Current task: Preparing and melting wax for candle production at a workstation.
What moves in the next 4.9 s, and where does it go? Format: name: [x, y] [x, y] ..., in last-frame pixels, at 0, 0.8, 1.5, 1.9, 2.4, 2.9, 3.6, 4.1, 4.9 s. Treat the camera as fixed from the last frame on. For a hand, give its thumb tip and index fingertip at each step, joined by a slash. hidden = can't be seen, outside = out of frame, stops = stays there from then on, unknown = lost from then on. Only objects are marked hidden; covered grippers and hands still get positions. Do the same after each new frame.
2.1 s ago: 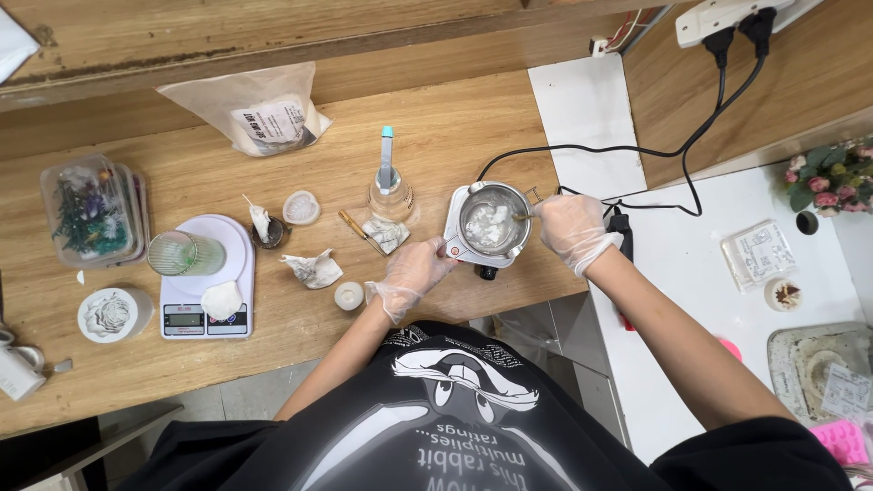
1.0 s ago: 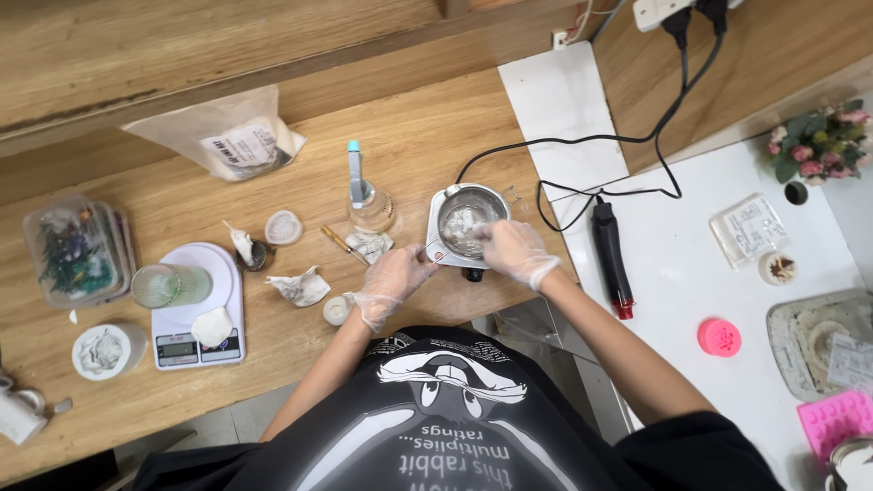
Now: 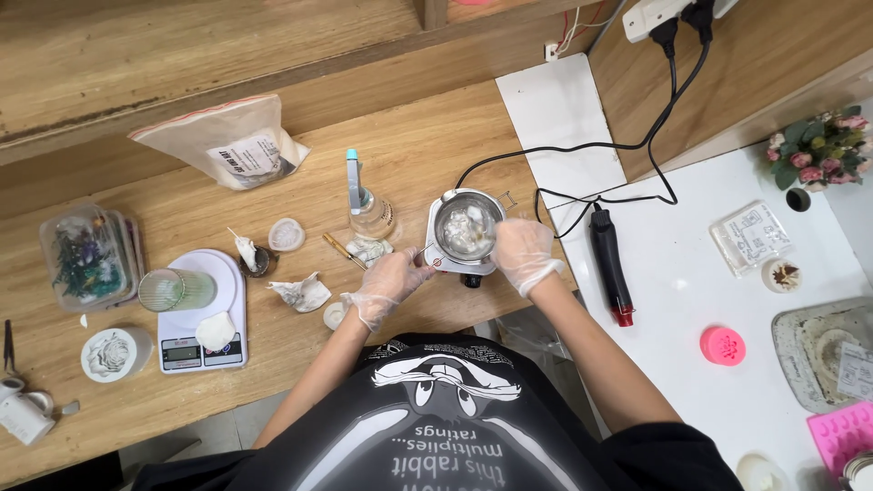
gold stirring spoon: [486, 237] [474, 253] [471, 245] [482, 232] [481, 242] [471, 246] [485, 236] [485, 247] [470, 249]

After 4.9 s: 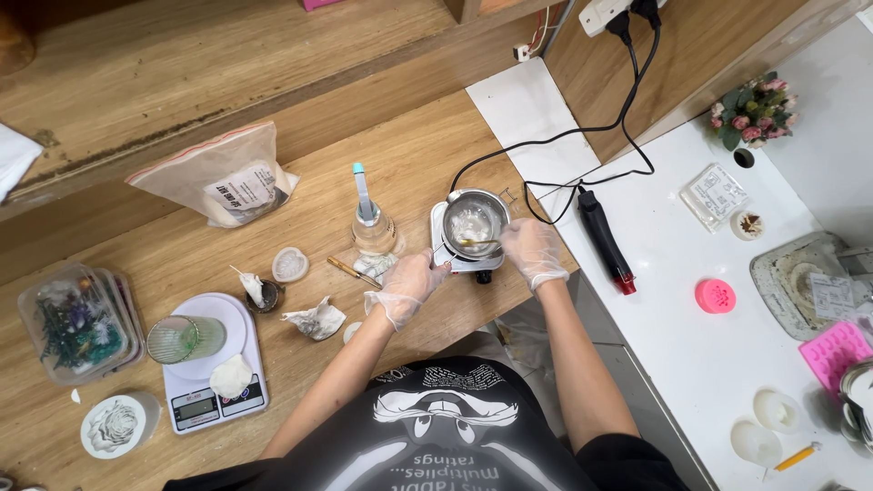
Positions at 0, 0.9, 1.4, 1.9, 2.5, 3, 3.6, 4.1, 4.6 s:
gold stirring spoon: [484, 241] [490, 238] [481, 242] [486, 231] [485, 232] [492, 221] [489, 224] [498, 224] [486, 241]

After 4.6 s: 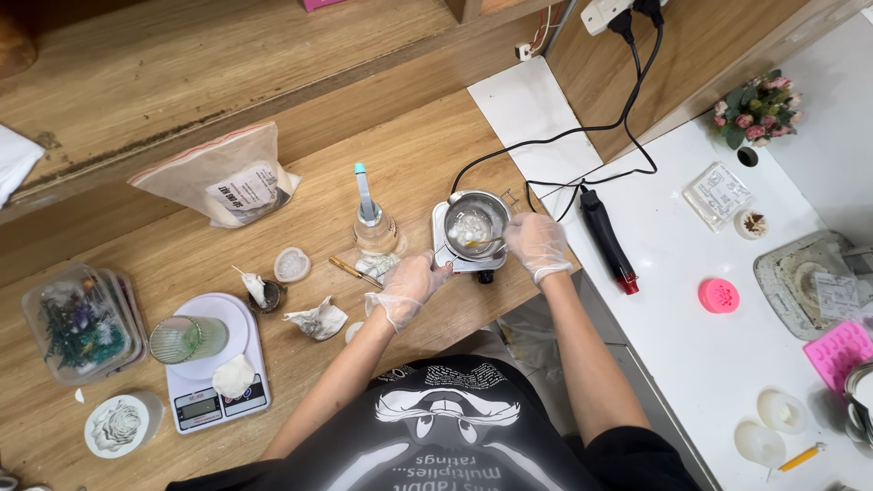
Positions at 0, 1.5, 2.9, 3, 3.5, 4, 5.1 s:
gold stirring spoon: [488, 241] [501, 229] [487, 226] [486, 238] [498, 220] [484, 232] [488, 229]

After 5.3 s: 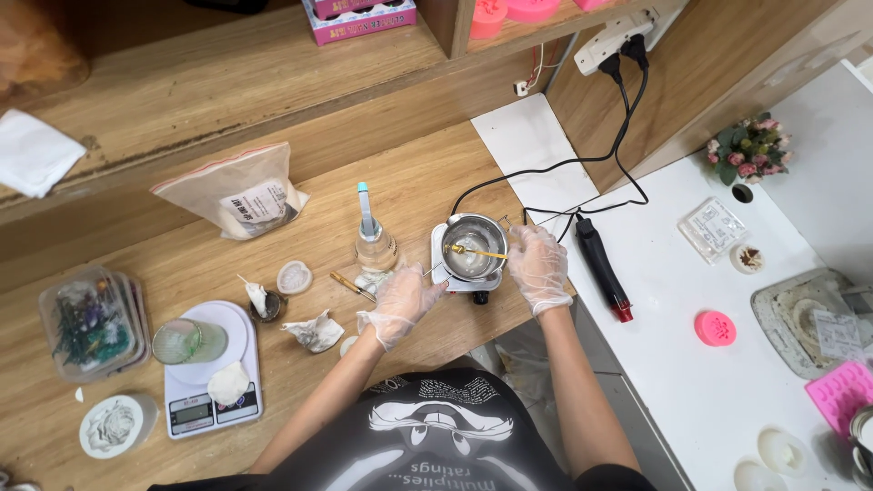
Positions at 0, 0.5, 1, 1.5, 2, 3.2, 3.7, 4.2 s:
left hand: [444, 286]/[418, 281] [385, 211]/[402, 214] [468, 227]/[475, 205] [433, 244]/[407, 214] [398, 353]/[393, 315] [11, 469]/[108, 404] [93, 382]/[161, 341] [27, 385]/[130, 326]
right hand: [515, 247]/[514, 229] [401, 344]/[418, 318] [474, 244]/[493, 249] [454, 280]/[439, 266] [393, 274]/[393, 293] [145, 396]/[151, 412] [185, 364]/[178, 379] [160, 352]/[161, 359]

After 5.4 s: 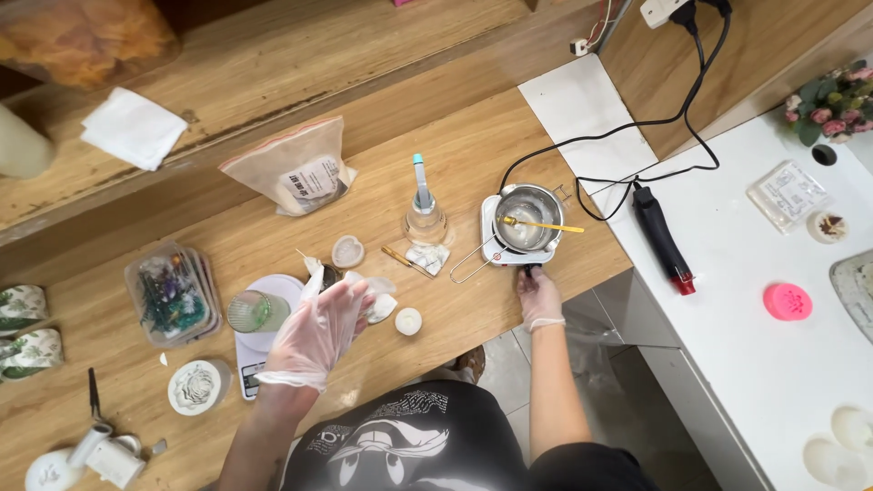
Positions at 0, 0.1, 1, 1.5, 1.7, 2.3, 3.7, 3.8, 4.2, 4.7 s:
left hand: [307, 298]/[349, 283] [317, 295]/[355, 279] [247, 310]/[298, 288] [220, 342]/[263, 309] [219, 347]/[258, 318] [111, 295]/[154, 248] [155, 298]/[234, 270] [165, 290]/[240, 262] [160, 299]/[223, 266] [133, 296]/[184, 293]
right hand: [537, 268]/[533, 265] [527, 269]/[536, 265] [365, 306]/[350, 302] [289, 303]/[284, 311] [297, 282]/[299, 291] [267, 292]/[269, 295] [270, 317]/[283, 319] [269, 322]/[261, 315] [295, 286]/[301, 285] [264, 304]/[269, 286]

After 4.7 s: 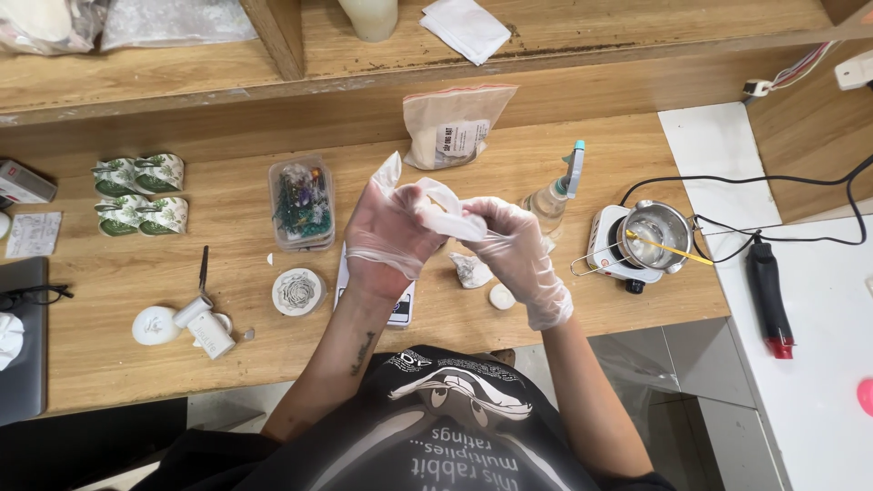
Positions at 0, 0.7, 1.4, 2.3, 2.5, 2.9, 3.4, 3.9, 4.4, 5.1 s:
clear disposable glove: hidden hidden hidden hidden hidden hidden [73, 351] [159, 267] [172, 305] [172, 305]
left hand: [365, 182]/[412, 193] [376, 173]/[428, 174] [382, 174]/[434, 172] [483, 275]/[489, 236] [478, 299]/[465, 236] [275, 463]/[292, 399] [178, 392]/[133, 334] [251, 292]/[208, 246] [360, 355]/[341, 353] [315, 287]/[290, 290]
right hand: [456, 228]/[459, 214] [471, 228]/[474, 215] [466, 226]/[471, 225] [484, 185]/[500, 199] [486, 181]/[500, 201] [376, 231]/[377, 256] [160, 287]/[154, 282] [253, 258]/[284, 212] [342, 233]/[333, 226] [302, 264]/[286, 245]

